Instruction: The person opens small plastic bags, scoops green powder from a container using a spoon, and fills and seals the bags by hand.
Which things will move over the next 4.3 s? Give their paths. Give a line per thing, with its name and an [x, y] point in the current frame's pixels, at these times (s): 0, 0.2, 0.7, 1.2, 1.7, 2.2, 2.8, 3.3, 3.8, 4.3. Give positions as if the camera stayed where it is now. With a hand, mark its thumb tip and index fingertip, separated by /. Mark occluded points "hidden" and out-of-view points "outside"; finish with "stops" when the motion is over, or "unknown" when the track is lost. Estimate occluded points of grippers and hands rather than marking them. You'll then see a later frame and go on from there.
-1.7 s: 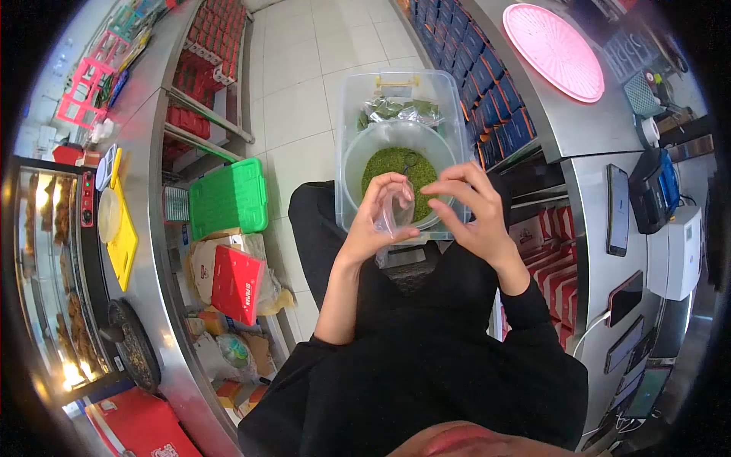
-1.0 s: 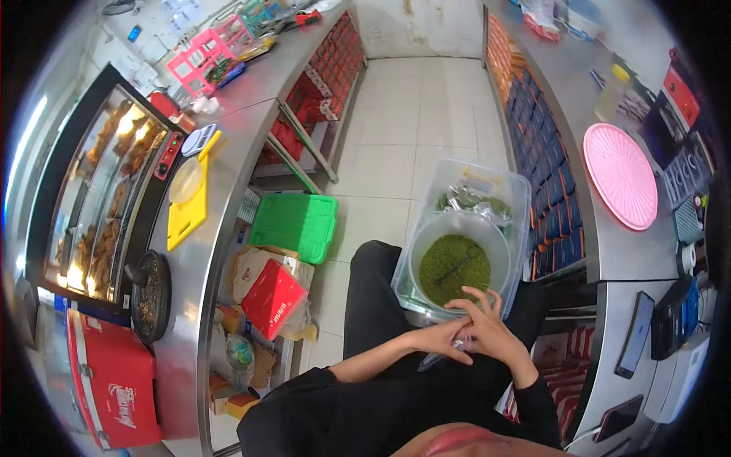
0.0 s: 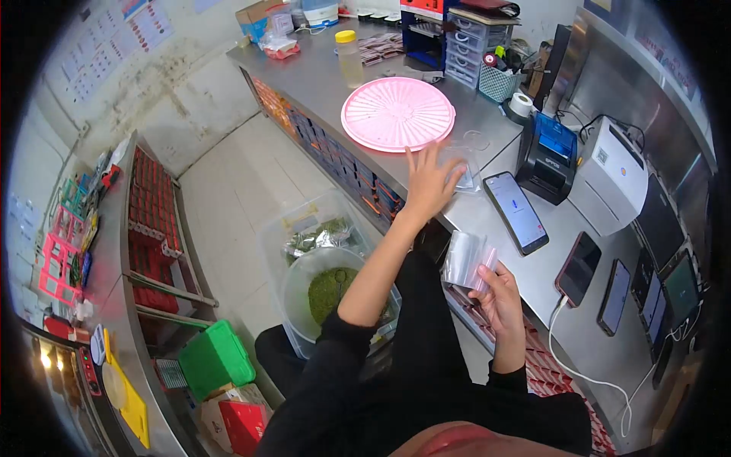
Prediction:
stack of small clear zip bags: [468, 260] [453, 262] [453, 274] [325, 317] [313, 332] [313, 332] [311, 334] [312, 333] [312, 326] [309, 333]
clear plastic wrapper with blue label: [460, 169] [456, 161] [440, 161] stops
left hand: [461, 176]/[461, 153] [468, 195]/[468, 178] [422, 199]/[417, 157] [334, 310]/[322, 296] [301, 321]/[300, 313] [302, 320]/[300, 312] [300, 322]/[298, 315] [300, 322]/[300, 313] [311, 319]/[309, 302] [317, 324]/[319, 322]
right hand: [483, 267]/[475, 257] [468, 267]/[459, 257] [466, 276]/[462, 263] [337, 327]/[329, 307] [365, 270]/[321, 285] [356, 295]/[342, 284] [352, 327]/[331, 281] [361, 310]/[343, 282] [326, 330]/[326, 318] [340, 305]/[340, 304]

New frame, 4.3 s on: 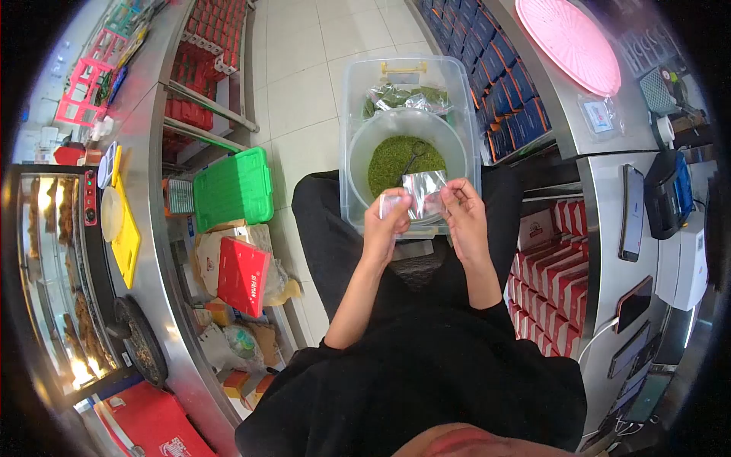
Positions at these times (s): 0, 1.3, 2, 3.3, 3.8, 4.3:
stack of small clear zip bags: [389, 205] [399, 210] [324, 194] [338, 183] [380, 173] [380, 181]
black spoon: [412, 159] [412, 159] [400, 166] [412, 178] [410, 155] [409, 159]
small clear zip bag: [425, 192] [440, 220] [336, 182] [349, 172] [391, 167] [402, 164]
left hand: [405, 198]/[407, 197] [423, 214]/[422, 195] [347, 190]/[329, 167] [363, 179]/[345, 153] [403, 175]/[386, 149] [401, 179]/[387, 152]
right hand: [447, 190]/[445, 187] [453, 212]/[460, 198] [389, 173]/[391, 166] [423, 173]/[411, 180] [434, 175]/[426, 159] [412, 170]/[414, 165]

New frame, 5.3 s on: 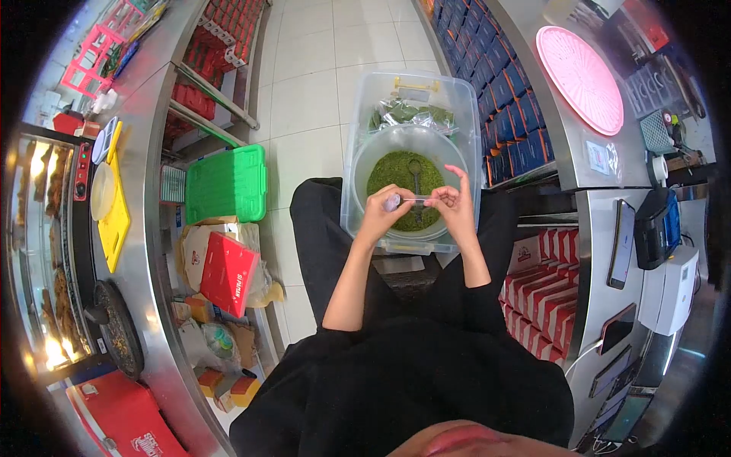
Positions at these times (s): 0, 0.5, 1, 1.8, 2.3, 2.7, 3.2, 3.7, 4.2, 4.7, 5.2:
stack of small clear zip bags: [392, 202] [391, 202] [361, 197] [344, 184] [357, 189] [400, 196] [402, 197] [405, 198] [410, 203] [391, 204] [406, 208]
clear plastic wrapper with blue label: [601, 158] [601, 158] [601, 158] [469, 128] hidden hidden hidden hidden hidden hidden hidden
small clear zip bag: hidden hidden hidden hidden hidden hidden hidden hidden [420, 200] [437, 195] [422, 204]
left hand: [411, 202]/[410, 198] [409, 203]/[408, 199] [359, 182]/[352, 168] [335, 172]/[334, 164] [352, 181]/[349, 165] [404, 189]/[403, 173] [399, 184]/[404, 174] [405, 188]/[407, 175] [415, 197]/[408, 179] [391, 187]/[388, 182] [416, 207]/[415, 201]
right hand: [428, 201]/[445, 166] [417, 202]/[440, 157] [433, 97]/[435, 84] [466, 142]/[464, 127] [468, 201]/[475, 167] [406, 207]/[412, 194] [409, 203]/[409, 200] [418, 199]/[418, 192] [424, 197]/[421, 192] [450, 188]/[460, 169] [433, 202]/[439, 168]

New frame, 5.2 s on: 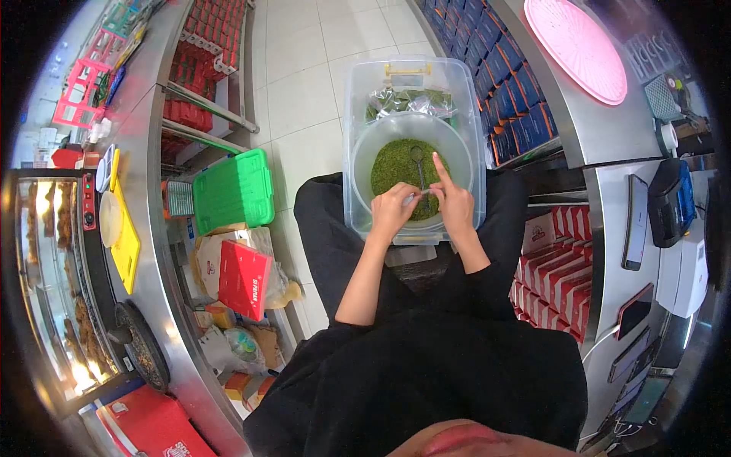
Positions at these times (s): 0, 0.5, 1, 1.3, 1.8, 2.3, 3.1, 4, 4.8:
stack of small clear zip bags: [408, 200] [405, 196] [412, 197] [417, 197] [403, 197] [346, 178] [338, 194] [374, 186] [376, 192]
black spoon: [419, 167] [419, 167] [419, 167] [419, 167] [419, 167] [418, 162] [423, 202] [401, 166] hidden
small clear zip bag: [424, 194] [413, 178] [420, 188] [425, 177] [423, 196] [356, 177] [345, 186] [383, 179] [405, 188]
left hand: [418, 198]/[416, 192] [416, 195]/[412, 188] [417, 196]/[418, 189] [429, 190]/[421, 182] [421, 200]/[412, 171] [363, 174]/[349, 153] [328, 174]/[332, 154] [397, 186]/[379, 159] [391, 192]/[387, 188]
right hand: [435, 191]/[437, 155] [419, 189]/[429, 170] [420, 194]/[423, 185] [431, 186]/[433, 176] [439, 204]/[434, 190] [415, 172]/[421, 171] [428, 201]/[430, 207] [420, 177]/[415, 166] [421, 183]/[431, 156]

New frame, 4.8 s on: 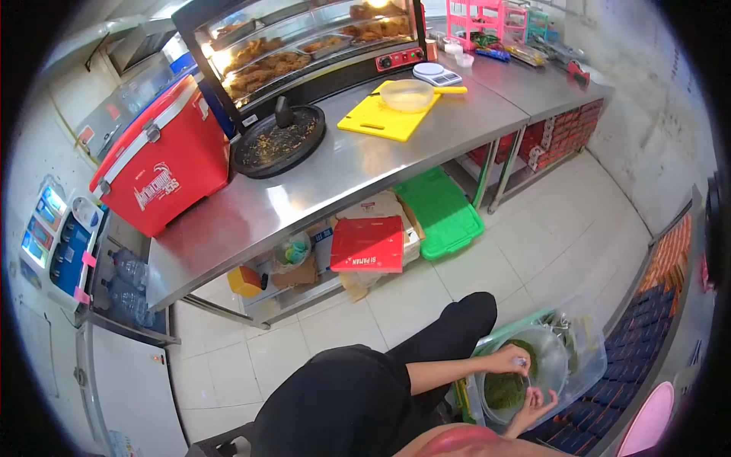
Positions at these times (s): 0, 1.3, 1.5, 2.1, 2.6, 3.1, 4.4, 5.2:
stack of small clear zip bags: [520, 363] [510, 365] [514, 365] [516, 374] [516, 372] [517, 379] [505, 399] [514, 309]
small clear zip bag: hidden hidden hidden [523, 385] [529, 375] [524, 380] [513, 404] [526, 315]
left hand: [524, 375]/[525, 370] [520, 362]/[524, 357] [521, 368]/[532, 355] [523, 380]/[523, 376] [522, 382]/[520, 376] [516, 388]/[518, 384] [495, 409]/[524, 398] [527, 320]/[532, 299]
right hand: [531, 390]/[551, 388] [589, 368]/[604, 357] [532, 372]/[536, 372] [528, 393]/[530, 394] [526, 387]/[528, 389] [518, 387]/[521, 386] [500, 404]/[511, 400] [505, 373]/[508, 373]

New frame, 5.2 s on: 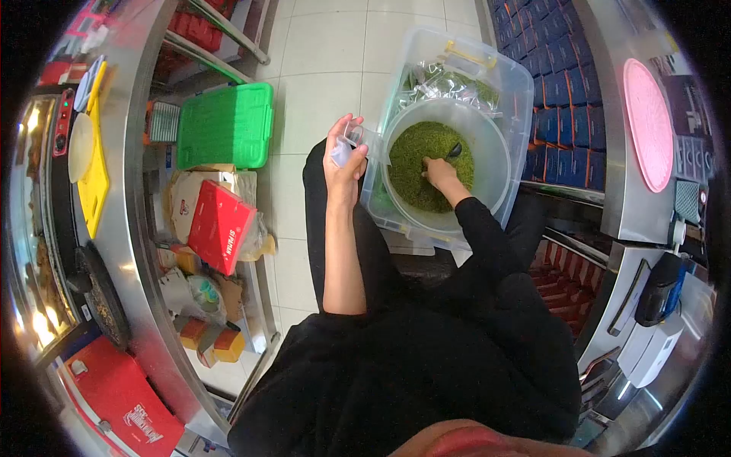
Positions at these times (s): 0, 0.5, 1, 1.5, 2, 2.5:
stack of small clear zip bags: [340, 153] [350, 145] [371, 154] [421, 175] [434, 185] [417, 180]
black spoon: [445, 158] [410, 150] [437, 191] [474, 168] hidden hidden
small clear zip bag: [362, 142] [368, 141] [387, 145] [436, 166] [449, 171] [454, 183]
left hand: [367, 147]/[349, 117] [371, 143]/[354, 113] [398, 156]/[384, 122] [442, 185]/[436, 148] [450, 191]/[448, 158] [443, 184]/[441, 181]
right hand: [429, 170]/[432, 166] [425, 163]/[422, 153] [444, 192]/[444, 198] [489, 185]/[485, 172] [453, 187]/[458, 181] [467, 193]/[500, 166]

